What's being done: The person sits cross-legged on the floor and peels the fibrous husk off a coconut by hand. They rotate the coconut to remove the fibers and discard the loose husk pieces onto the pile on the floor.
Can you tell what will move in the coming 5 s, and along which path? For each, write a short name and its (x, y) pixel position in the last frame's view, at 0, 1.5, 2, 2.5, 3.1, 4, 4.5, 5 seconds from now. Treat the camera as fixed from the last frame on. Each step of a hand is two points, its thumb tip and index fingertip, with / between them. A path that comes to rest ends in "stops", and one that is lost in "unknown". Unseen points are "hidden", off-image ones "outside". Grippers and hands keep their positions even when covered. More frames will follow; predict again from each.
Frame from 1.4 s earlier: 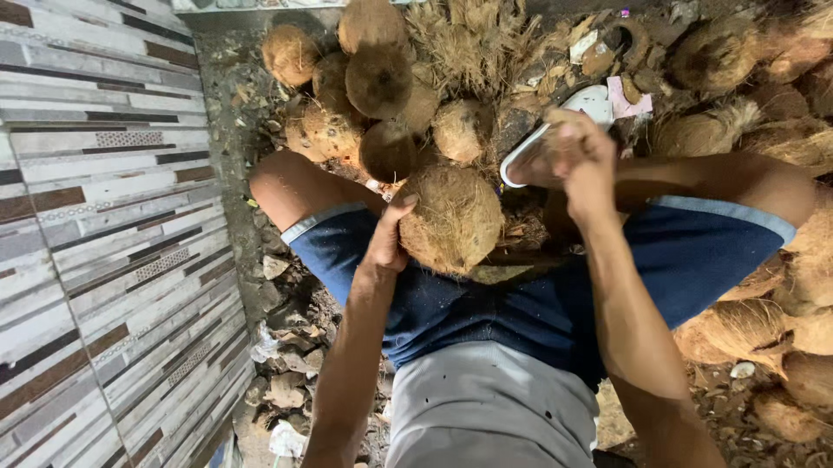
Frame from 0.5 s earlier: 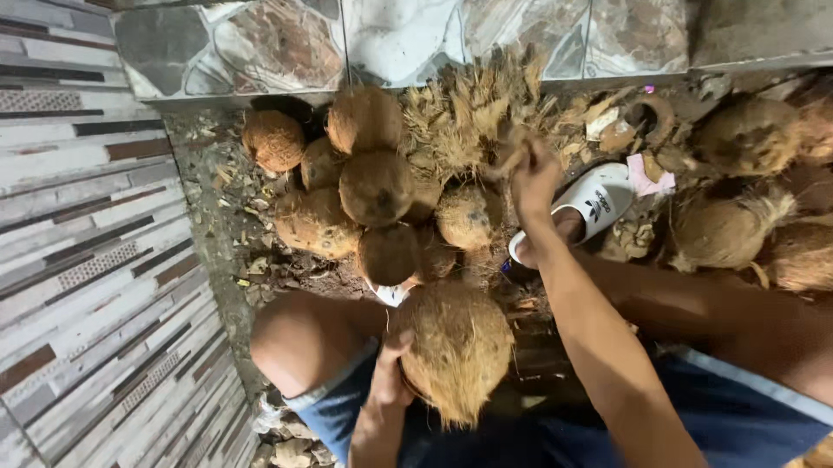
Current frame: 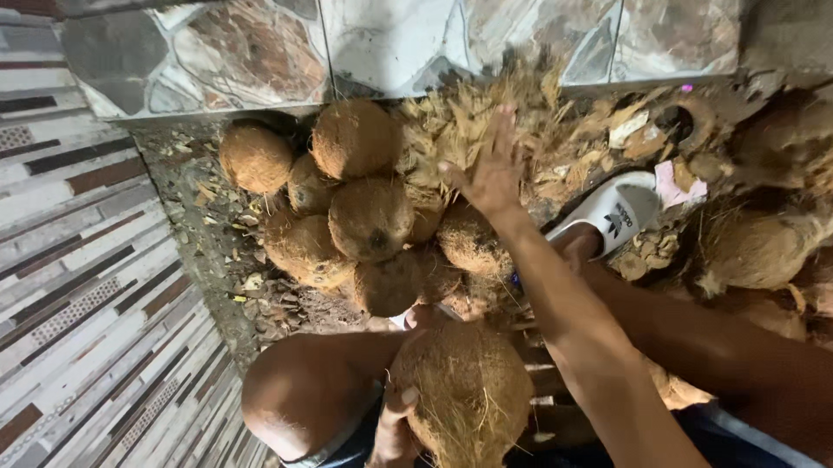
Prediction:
brown fibrous coconut: (461, 394) outside outside outside outside outside outside outside
left hand: (414, 398)/(424, 343) outside/(523, 451) outside/(491, 398) outside/(475, 418) outside/(472, 459) outside outside/(499, 451) outside/(469, 439)
right hand: (438, 174)/(500, 115) outside outside outside outside outside outside outside

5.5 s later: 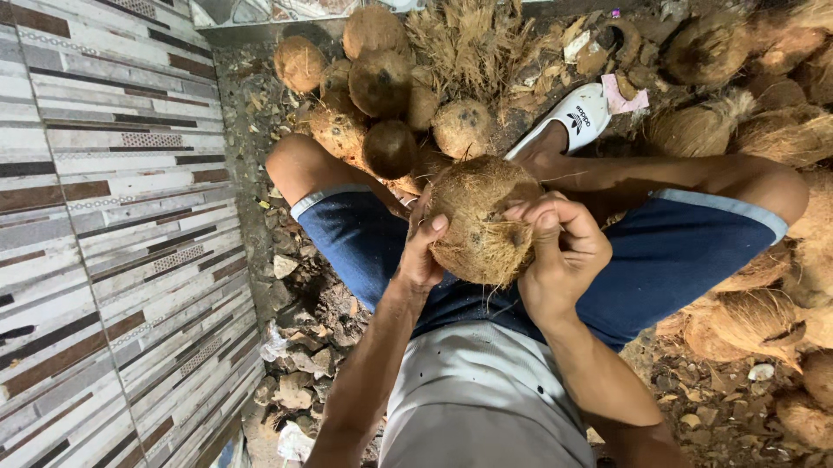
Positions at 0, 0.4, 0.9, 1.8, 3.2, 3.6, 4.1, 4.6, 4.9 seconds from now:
brown fibrous coconut: (482, 220) (474, 215) (470, 208) (443, 225) (466, 278) (469, 302) (460, 265) (447, 232) (451, 223)
tuft of husk fibers: hidden hidden hidden (577, 168) (481, 29) hidden hidden hidden hidden
left hand: (455, 204)/(438, 167) (442, 207)/(428, 169) (426, 239)/(416, 169) (380, 221)/(395, 205) (407, 271)/(424, 272) (415, 304)/(426, 293) (412, 250)/(420, 243) (398, 213)/(424, 192) (402, 196)/(420, 189)
right hand: (547, 210)/(523, 221) (508, 225)/(494, 232) (590, 157)/(557, 184) (641, 91)/(616, 103) (483, 6)/outside (422, 53)/(491, 12) (464, 28)/(486, 16) (523, 54)/(529, 64) (519, 118)/(518, 97)

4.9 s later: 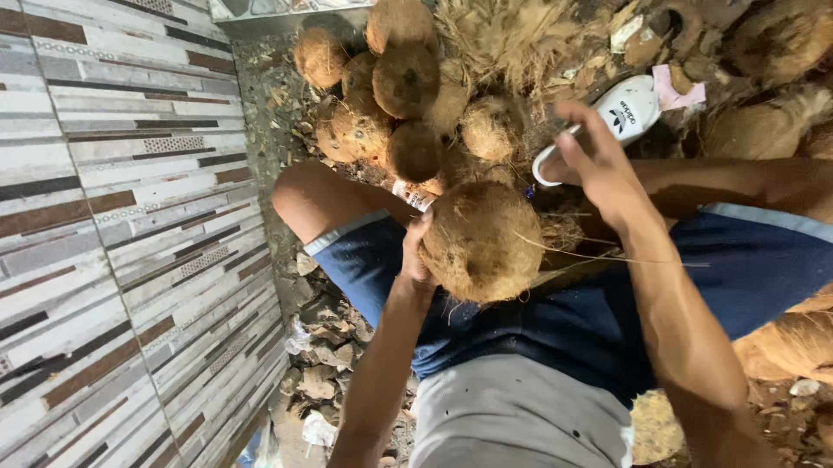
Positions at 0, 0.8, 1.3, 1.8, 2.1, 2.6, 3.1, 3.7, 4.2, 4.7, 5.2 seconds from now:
brown fibrous coconut: (482, 242) (510, 248) (504, 238) (511, 235) (520, 233) (522, 294) (511, 260) (505, 257) (503, 260) stops
left hand: (430, 214)/(449, 203) (447, 229)/(453, 189) (458, 217)/(459, 199) (452, 236)/(436, 203) (408, 257)/(430, 197) (421, 213)/(480, 198) (472, 229)/(491, 214) (472, 230)/(489, 220) (471, 230)/(487, 223) (478, 236)/(489, 224) (478, 235)/(487, 225)
right hand: (566, 139)/(564, 112) (499, 316)/(558, 210) (511, 296)/(558, 231) (544, 258)/(569, 242) (594, 235)/(621, 207) (559, 333)/(557, 311) (536, 328)/(530, 309) (519, 311)/(519, 303) (522, 328)/(523, 309) (525, 340)/(525, 324) (506, 344)/(527, 326)

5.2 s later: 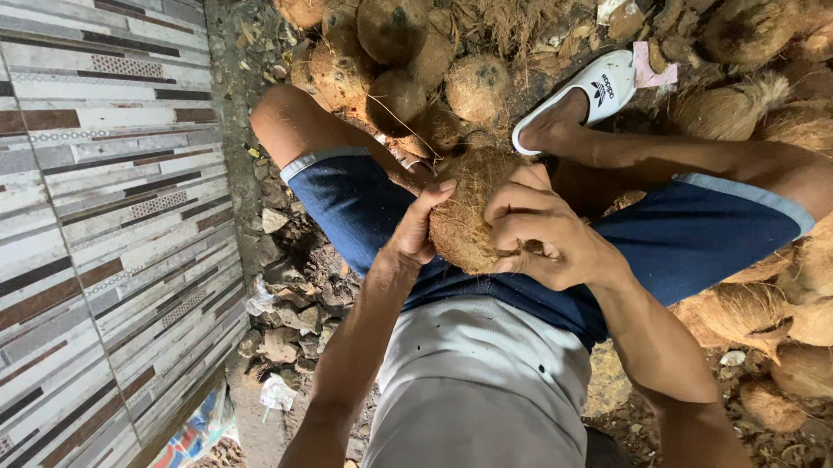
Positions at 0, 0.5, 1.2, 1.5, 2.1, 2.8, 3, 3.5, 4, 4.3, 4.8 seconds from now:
brown fibrous coconut: (480, 211) (481, 210) (479, 197) (482, 193) (475, 189) (482, 188) (483, 184) (477, 180) (482, 184) (480, 185) (492, 200)
left hand: (458, 188)/(466, 183) (456, 183)/(468, 179) (450, 171)/(457, 163) (452, 168)/(457, 160) (437, 160)/(452, 155) (444, 168)/(461, 159) (449, 164)/(454, 151) (441, 165)/(447, 145) (449, 176)/(439, 146) (441, 170)/(444, 139) (454, 185)/(458, 152)
right hand: (486, 279)/(507, 263) (497, 271)/(511, 253) (522, 196)/(503, 210) (542, 184)/(523, 203) (497, 214)/(495, 206) (527, 179)/(498, 196) (556, 163)/(524, 191) (520, 196)/(494, 203) (574, 171)/(554, 200) (519, 221)/(491, 216) (633, 149)/(606, 195)

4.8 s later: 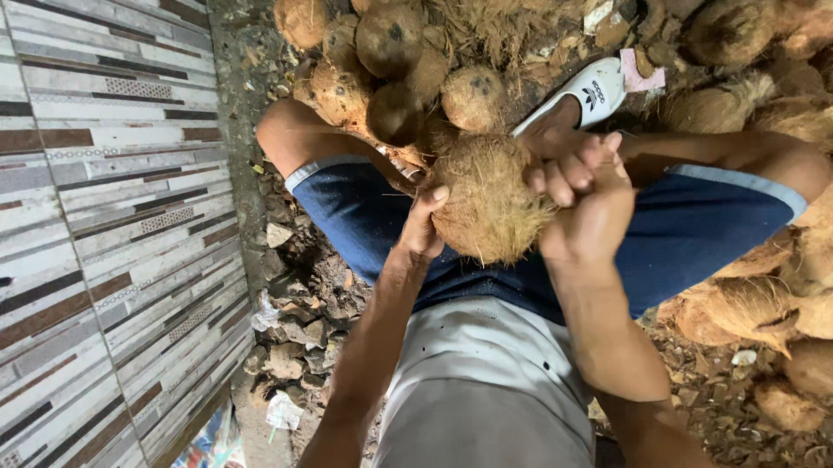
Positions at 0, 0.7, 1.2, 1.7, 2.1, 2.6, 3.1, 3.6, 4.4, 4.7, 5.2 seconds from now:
brown fibrous coconut: (488, 198) (476, 191) (455, 179) (445, 170) (463, 209) (460, 225) (465, 232) (468, 156) (485, 179) stops
tuft of husk fibers: hidden (603, 129) (592, 102) (524, 89) (505, 16) hidden hidden hidden hidden hidden hidden
left hand: (451, 186)/(454, 156) (426, 177)/(446, 163) (398, 162)/(427, 155) (418, 142)/(427, 133) (411, 188)/(430, 184) (404, 211)/(430, 212) (408, 214)/(430, 212) (412, 135)/(452, 124) (454, 171)/(458, 158) (455, 174)/(459, 162) (459, 170)/(464, 161)
right hand: (618, 139)/(595, 184) (596, 138)/(579, 155) (604, 104)/(595, 122) (515, 98)/(509, 90) (501, 37)/(516, 0) (436, 55)/outside (453, 46)/outside (524, 104)/(520, 31) (528, 237)/(518, 186) (513, 238)/(507, 210) (523, 215)/(521, 211)

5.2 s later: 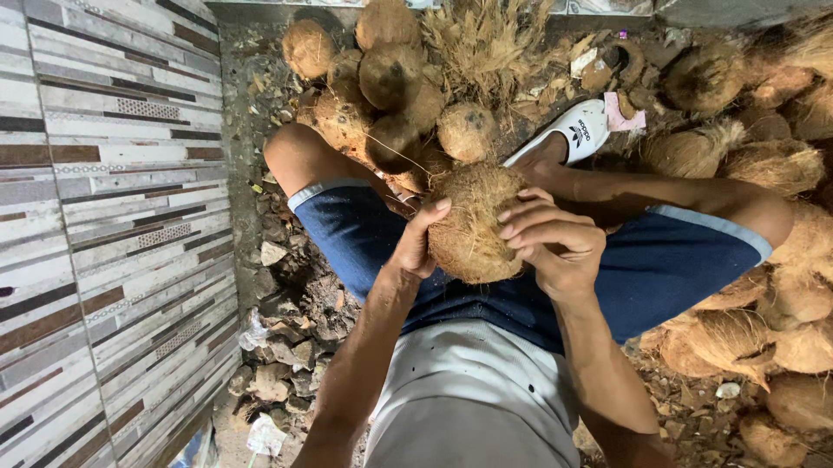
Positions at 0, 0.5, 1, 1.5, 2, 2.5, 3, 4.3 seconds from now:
brown fibrous coconut: (479, 222) (479, 220) (485, 217) (474, 215) (479, 215) (467, 212) (476, 212) (436, 178)
left hand: (454, 205)/(458, 195) (451, 206)/(452, 194) (456, 199)/(459, 189) (443, 200)/(448, 190) (452, 206)/(442, 184) (436, 207)/(428, 178) (449, 214)/(439, 179) (366, 159)/(403, 150)
right hand: (514, 255)/(511, 251) (515, 239)/(496, 233) (544, 203)/(519, 221) (508, 231)/(495, 234) (545, 201)/(520, 220) (505, 261)/(491, 242) (542, 206)/(513, 227) (548, 169)/(554, 139)

